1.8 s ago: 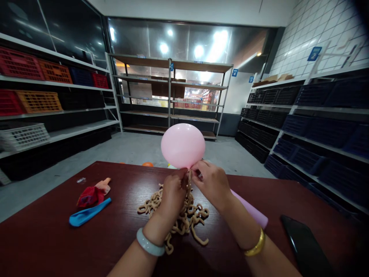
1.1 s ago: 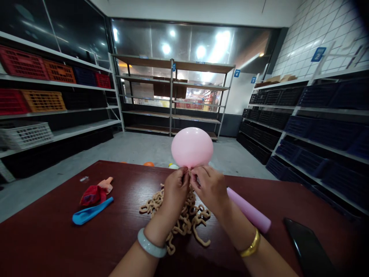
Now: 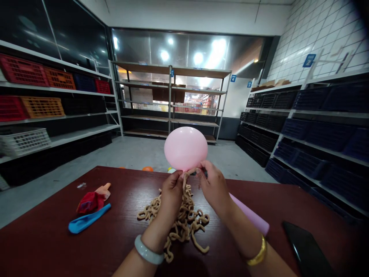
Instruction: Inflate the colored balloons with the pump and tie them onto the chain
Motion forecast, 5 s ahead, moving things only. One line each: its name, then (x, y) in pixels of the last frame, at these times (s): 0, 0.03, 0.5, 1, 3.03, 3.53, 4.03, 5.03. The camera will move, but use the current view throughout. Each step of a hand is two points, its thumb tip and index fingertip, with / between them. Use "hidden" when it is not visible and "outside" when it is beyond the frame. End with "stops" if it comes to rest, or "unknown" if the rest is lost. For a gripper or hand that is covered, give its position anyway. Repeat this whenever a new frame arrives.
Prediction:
pink balloon: (186, 148) (185, 147) (180, 147) (184, 158) hidden hidden hidden hidden
blue balloon: (86, 221) (86, 221) (86, 221) (86, 221) hidden (167, 168) (171, 173) (173, 178)
pink and black hand pump: (248, 213) (248, 213) (248, 213) (248, 213) (248, 213) (232, 199) (220, 188) (205, 201)
tan rope chain: (183, 217) (184, 217) (184, 218) (170, 211) (182, 221) stops
left hand: (186, 176)/(188, 174) (185, 175)/(188, 174) (189, 177)/(192, 179) (202, 182)/(202, 188) (148, 169)/(151, 164) (168, 169)/(179, 175) (175, 172)/(179, 171) (182, 174)/(184, 175)
right hand: (197, 170)/(195, 169) (197, 169)/(195, 169) (196, 170)/(195, 173) (208, 164)/(205, 167) unknown

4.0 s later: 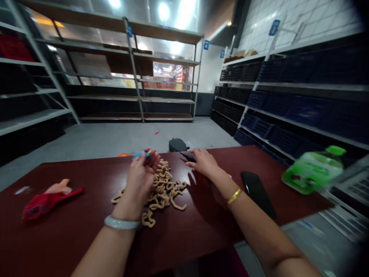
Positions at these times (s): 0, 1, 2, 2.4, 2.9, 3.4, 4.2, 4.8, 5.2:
blue balloon: (141, 155) (145, 159) (154, 157) (152, 156) (148, 161) (153, 160) (147, 157) (155, 157) (151, 159)
pink and black hand pump: (195, 160) (183, 173) (183, 172) (183, 172) (183, 173) (184, 173) (183, 173) (185, 172) (180, 176)
left hand: (145, 153)/(149, 151) (153, 154)/(155, 155) (165, 156)/(165, 152) (160, 154)/(160, 149) (168, 158)/(161, 153) (168, 159)/(171, 158) (162, 157)/(164, 153) (168, 159)/(170, 157) (163, 158)/(163, 160)
right hand: (186, 165)/(190, 155) (182, 178)/(186, 168) (182, 177)/(186, 167) (182, 177)/(186, 167) (183, 177)/(187, 165) (183, 178)/(187, 167) (181, 178)/(185, 165) (184, 176)/(187, 164) (179, 181)/(184, 173)

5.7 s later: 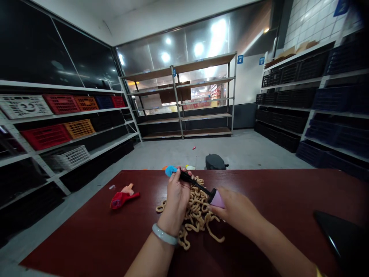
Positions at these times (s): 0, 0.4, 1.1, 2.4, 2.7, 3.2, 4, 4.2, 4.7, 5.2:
blue balloon: (171, 171) (170, 173) (156, 172) (149, 168) (139, 169) (165, 172) (144, 172) (162, 172) (135, 170) (154, 169)
pink and black hand pump: (216, 199) (220, 198) (214, 192) (208, 195) (211, 198) (209, 194) (211, 192) (210, 193) (206, 195) (210, 193)
left hand: (182, 169)/(181, 169) (178, 168)/(181, 170) (167, 167)/(167, 167) (168, 166)/(169, 170) (157, 165)/(159, 168) (186, 172)/(189, 177) (168, 168)/(169, 172) (184, 172)/(185, 176) (159, 167)/(159, 169) (177, 169)/(178, 173)
right hand: (211, 206)/(218, 200) (217, 207)/(218, 193) (222, 202)/(215, 180) (217, 208)/(209, 183) (220, 212)/(211, 188) (216, 208)/(209, 183) (218, 202)/(219, 188) (215, 203)/(215, 187) (214, 210)/(213, 196) (216, 205)/(216, 190)

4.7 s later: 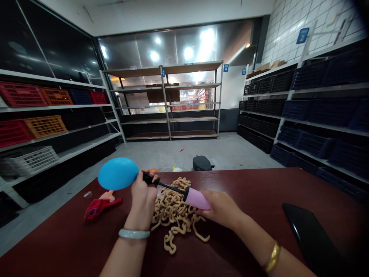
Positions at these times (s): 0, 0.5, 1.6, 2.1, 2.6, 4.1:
blue balloon: (118, 174) (140, 172) (139, 175) (137, 171) (115, 177) (135, 173)
left hand: (146, 170)/(145, 172) (165, 171)/(166, 175) (166, 172)/(166, 176) (162, 171)/(162, 174) (150, 171)/(150, 175) (171, 174)/(173, 178)
right hand: (201, 211)/(200, 197) (203, 206)/(203, 191) (203, 207)/(204, 192) (200, 211)/(201, 197) (203, 207)/(203, 192) (200, 206)/(200, 189)

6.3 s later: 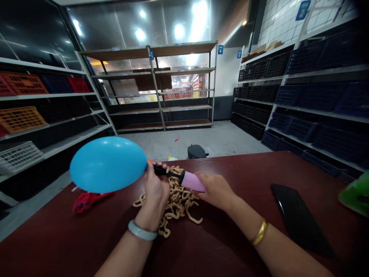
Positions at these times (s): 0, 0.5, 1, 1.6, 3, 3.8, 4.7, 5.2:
blue balloon: (108, 165) (119, 162) (84, 175) (123, 161) (91, 164) (113, 168) (99, 156) (115, 158)
left hand: (151, 161)/(155, 165) (155, 160)/(158, 164) (132, 162)/(136, 164) (158, 162)/(161, 165) (137, 157)/(140, 162) (162, 164)/(165, 168) (148, 159)/(149, 164) (157, 160)/(160, 165)

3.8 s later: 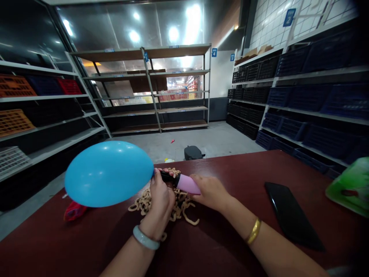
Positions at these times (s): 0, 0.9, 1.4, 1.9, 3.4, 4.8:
blue balloon: (109, 173) (94, 161) (112, 163) (51, 183) (81, 173) (116, 154)
pink and black hand pump: (185, 183) (187, 183) (182, 184) (188, 182) (189, 182) (202, 175)
left hand: (159, 167)/(163, 171) (145, 163)/(146, 168) (155, 163)/(157, 168) (119, 163)/(124, 166) (139, 163)/(141, 167) (151, 167)/(151, 169)
right hand: (191, 195)/(190, 179) (193, 194)/(193, 180) (189, 197)/(188, 181) (195, 193)/(193, 177) (196, 193)/(195, 178) (205, 183)/(197, 165)

